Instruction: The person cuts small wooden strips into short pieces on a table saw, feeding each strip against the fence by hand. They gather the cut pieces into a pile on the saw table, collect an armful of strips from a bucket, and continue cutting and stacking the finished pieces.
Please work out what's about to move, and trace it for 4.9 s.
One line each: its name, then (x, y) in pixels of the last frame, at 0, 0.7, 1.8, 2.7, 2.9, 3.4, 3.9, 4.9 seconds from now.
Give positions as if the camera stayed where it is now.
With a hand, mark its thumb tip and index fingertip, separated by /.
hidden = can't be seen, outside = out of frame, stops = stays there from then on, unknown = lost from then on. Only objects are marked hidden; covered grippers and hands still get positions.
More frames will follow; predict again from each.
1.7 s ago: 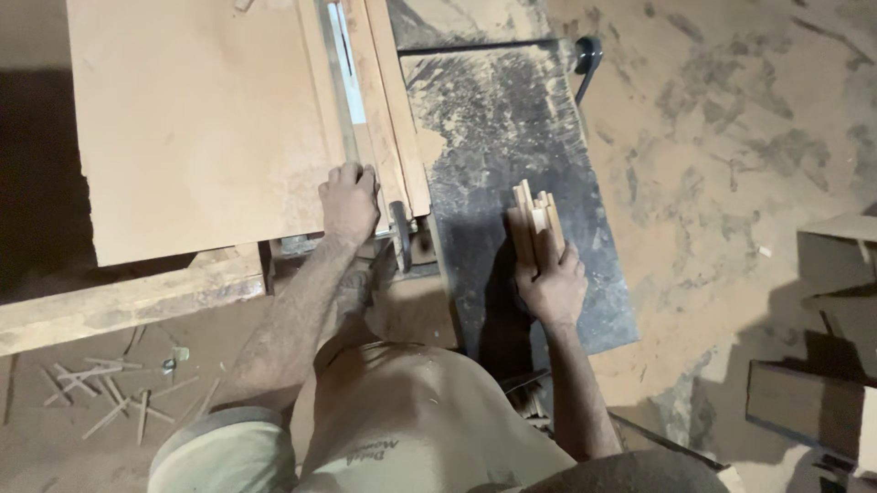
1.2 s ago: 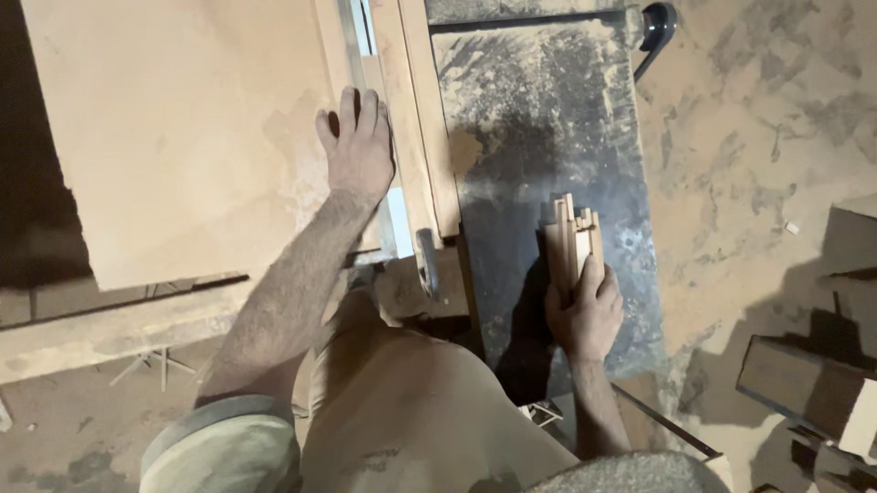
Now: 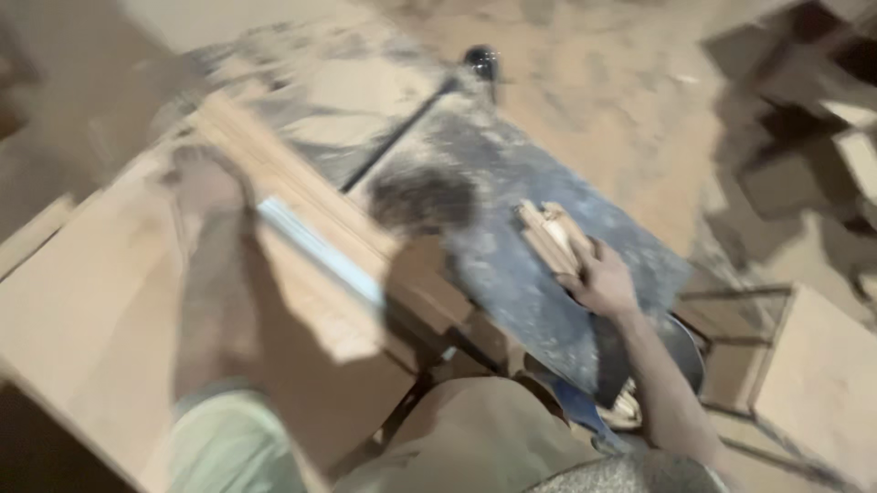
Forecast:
bundle of wooden strips: (554, 241) (584, 233) (565, 223) (569, 229) (568, 227) (572, 229) stops
short wooden strip: hidden (553, 243) (552, 265) (390, 302) (392, 291) (381, 280) (327, 235) (243, 170)
left hand: (221, 151)/(205, 137) (554, 259)/(544, 236) (533, 263)/(513, 230) (389, 306)/(375, 289) (401, 302)/(377, 283) (389, 296)/(369, 269) (333, 252)/(319, 234) (508, 236)/(494, 215)
right hand: (561, 279)/(575, 240) (585, 257)/(595, 228) (575, 253)/(578, 215) (584, 257)/(583, 227) (584, 259)/(584, 228) (589, 260)/(591, 230) (595, 269)/(600, 236) (578, 269)/(588, 233)

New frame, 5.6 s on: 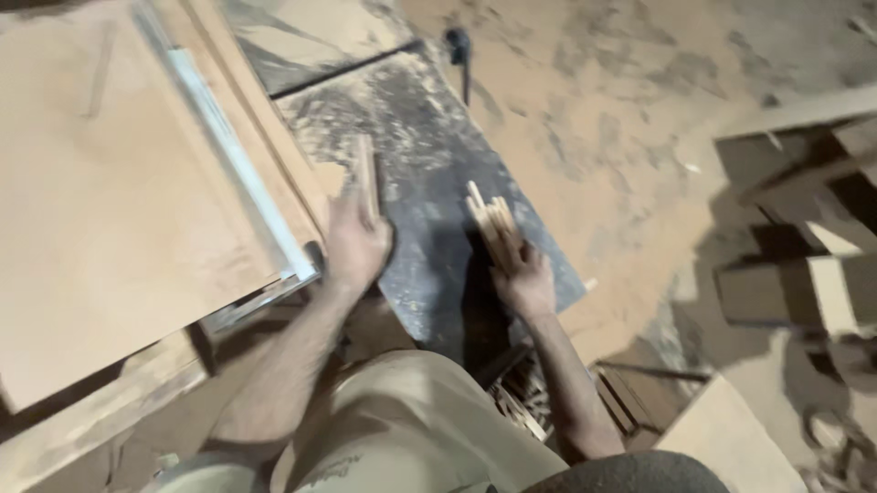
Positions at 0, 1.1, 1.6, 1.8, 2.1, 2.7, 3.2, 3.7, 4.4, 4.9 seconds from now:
bundle of wooden strips: (495, 230) (484, 218) (490, 220) (492, 218) (493, 219) (495, 225) (501, 225) (501, 223) (482, 225) (476, 224)
short wooden strip: (367, 185) (267, 183) (254, 155) (258, 151) (254, 139) (222, 99) hidden hidden hidden hidden
left hand: (376, 222)/(363, 188) (269, 200)/(266, 179) (248, 158)/(243, 138) (244, 147)/(244, 137) (239, 131)/(239, 132) (223, 109)/(211, 92) (163, 2)/outside (102, 139)/(74, 83) (365, 216)/(367, 201) (467, 254)/(447, 233)
right hand: (493, 272)/(505, 234) (489, 257)/(498, 224) (493, 260)/(504, 226) (496, 260)/(508, 225) (496, 260)/(510, 227) (495, 264)/(508, 232) (499, 260)/(516, 229) (498, 260)/(513, 230) (474, 267)/(509, 226) (476, 256)/(501, 221)

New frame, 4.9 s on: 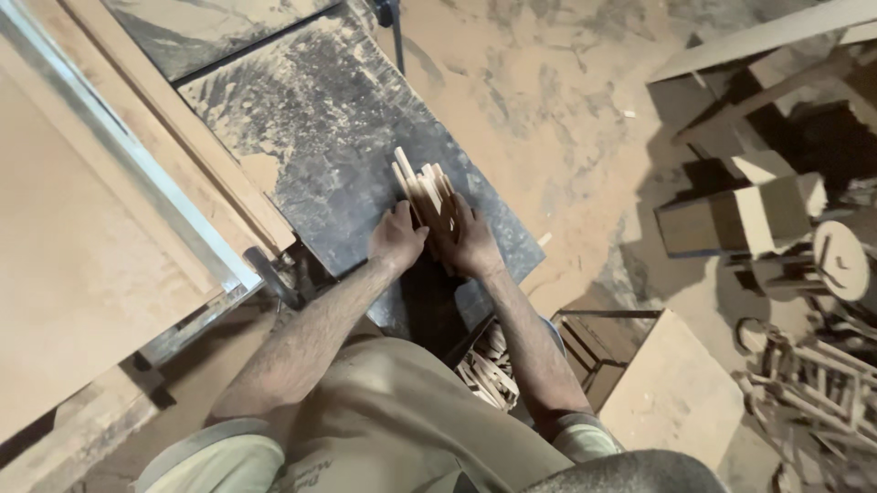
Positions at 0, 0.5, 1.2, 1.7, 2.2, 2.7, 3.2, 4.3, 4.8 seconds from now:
bundle of wooden strips: (432, 199) (425, 198) (414, 196) (415, 191) (422, 196) (420, 198) (427, 203) (443, 212) (435, 204)
short wooden strip: (408, 196) (391, 192) (180, 209) (208, 201) (189, 177) (157, 138) (122, 91) outside outside
short wooden strip: hidden hidden hidden hidden hidden hidden hidden (402, 201) (188, 212)
pale wooden strip: (412, 181) (409, 180) (396, 177) (398, 175) (402, 176) (402, 180) (408, 186) (425, 195) (416, 191)
left hand: (426, 231)/(403, 212) (406, 215)/(400, 186) (222, 236)/(204, 225) (234, 225)/(212, 202) (202, 195)/(192, 177) (158, 143)/(145, 120) (125, 103)/(113, 82) (416, 218)/(412, 204) (208, 224)/(198, 213)
right hand: (436, 232)/(457, 193) (427, 224)/(447, 183) (420, 234)/(418, 211) (421, 228)/(429, 186) (424, 233)/(434, 192) (427, 237)/(439, 195) (431, 243)/(444, 202) (450, 239)/(457, 206) (445, 232)/(448, 197)

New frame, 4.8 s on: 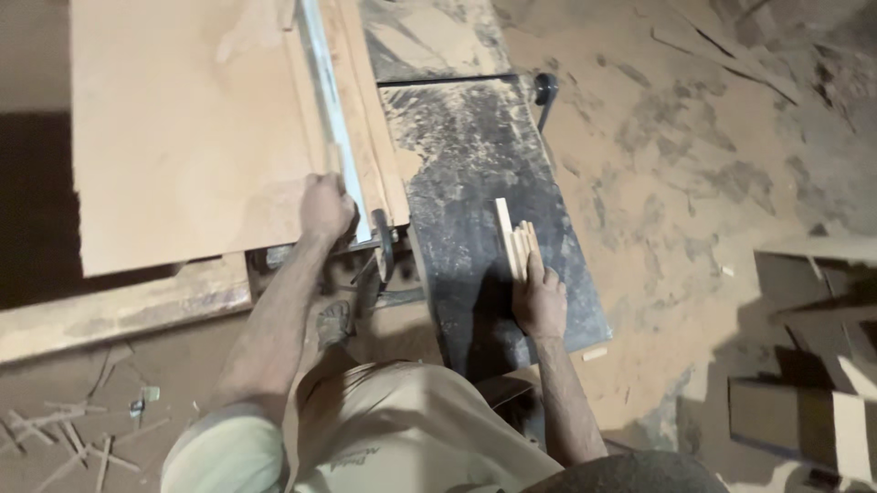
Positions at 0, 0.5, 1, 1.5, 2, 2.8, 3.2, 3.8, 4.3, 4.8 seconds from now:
bundle of wooden strips: (521, 253) (522, 256) (524, 255) (525, 262) (524, 261) (550, 293) (530, 271) (520, 263) stops
short wooden strip: (336, 175) (352, 184) (347, 147) (337, 110) hidden hidden hidden hidden hidden hidden
pale wooden strip: (508, 238) (507, 239) (510, 243) (509, 246) (504, 243) (497, 236) (493, 209) (351, 179) (356, 183) (345, 140)
left hand: (344, 190)/(341, 179) (358, 210)/(354, 185) (344, 161)/(344, 140) (338, 120)/(336, 97) (315, 56)/(311, 37) (515, 254)/(515, 235) (489, 243)/(495, 223) (357, 202)/(356, 194) (356, 203)/(354, 179) (341, 152)/(343, 138)
right hand: (520, 281)/(535, 252) (518, 283)/(536, 255) (521, 286)/(537, 259) (517, 294)/(529, 268) (518, 282)/(537, 262) (519, 305)/(565, 293) (523, 312)/(552, 287) (517, 296)/(542, 277) stops

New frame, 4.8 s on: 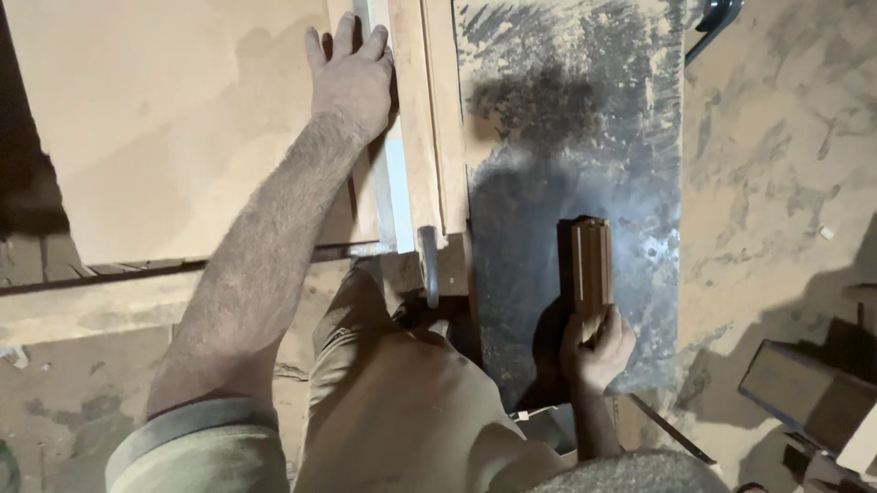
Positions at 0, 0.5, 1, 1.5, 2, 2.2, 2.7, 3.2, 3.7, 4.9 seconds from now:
bundle of wooden strips: (591, 274) (588, 278) (582, 274) (549, 244) (559, 252) (574, 262) (545, 263) (544, 263) (539, 279) (562, 275)
pale wooden strip: (385, 66) outside outside outside outside outside hidden hidden hidden hidden
short wooden strip: hidden hidden hidden hidden (514, 252) (389, 176) (404, 161) (400, 113) (386, 37) hidden
left hand: (379, 82)/(383, 54) (370, 17)/outside outside (543, 256)/(544, 202) (512, 261)/(516, 212) (393, 182)/(382, 160) (406, 179)/(401, 135) (401, 148)/(395, 87) (390, 76)/(379, 5) outside
right hand: (581, 315)/(616, 305) (573, 312)/(612, 311) (567, 318)/(609, 306) (510, 286)/(545, 273) (535, 307)/(559, 280) (561, 304)/(578, 294) (537, 302)/(566, 286) (540, 302)/(560, 295) (540, 316)/(558, 303) (546, 318)/(576, 305)

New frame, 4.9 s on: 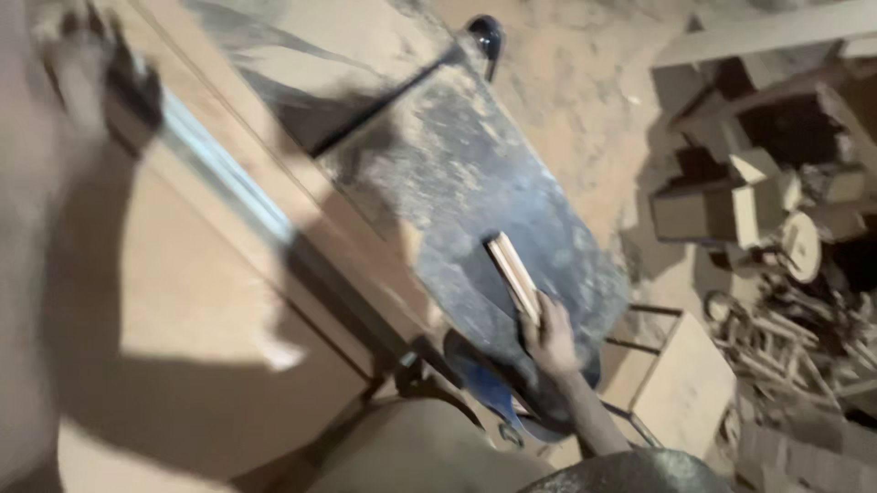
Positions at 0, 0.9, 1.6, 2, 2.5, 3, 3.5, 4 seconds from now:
bundle of wooden strips: (514, 277) (499, 259) (496, 273) (499, 277) (508, 293) (510, 288) (542, 245) (533, 237)
short wooden strip: hidden (340, 300) (341, 274) (290, 216) (234, 163) outside hidden hidden
short wooden strip: hidden hidden hidden hidden hidden hidden (510, 298) (483, 286)
left hand: (88, 40)/outside (354, 308)/(316, 279) (358, 295)/(325, 258) (318, 246)/(280, 206) (254, 192)/(213, 146) (174, 36)/outside (502, 303)/(489, 269) (493, 293)/(477, 262)
right hand: (525, 316)/(539, 291) (514, 294)/(523, 269) (515, 301)/(521, 279) (520, 307)/(524, 287) (530, 319)/(534, 300) (522, 319)/(534, 297) (539, 285)/(550, 263) (540, 272)/(550, 255)

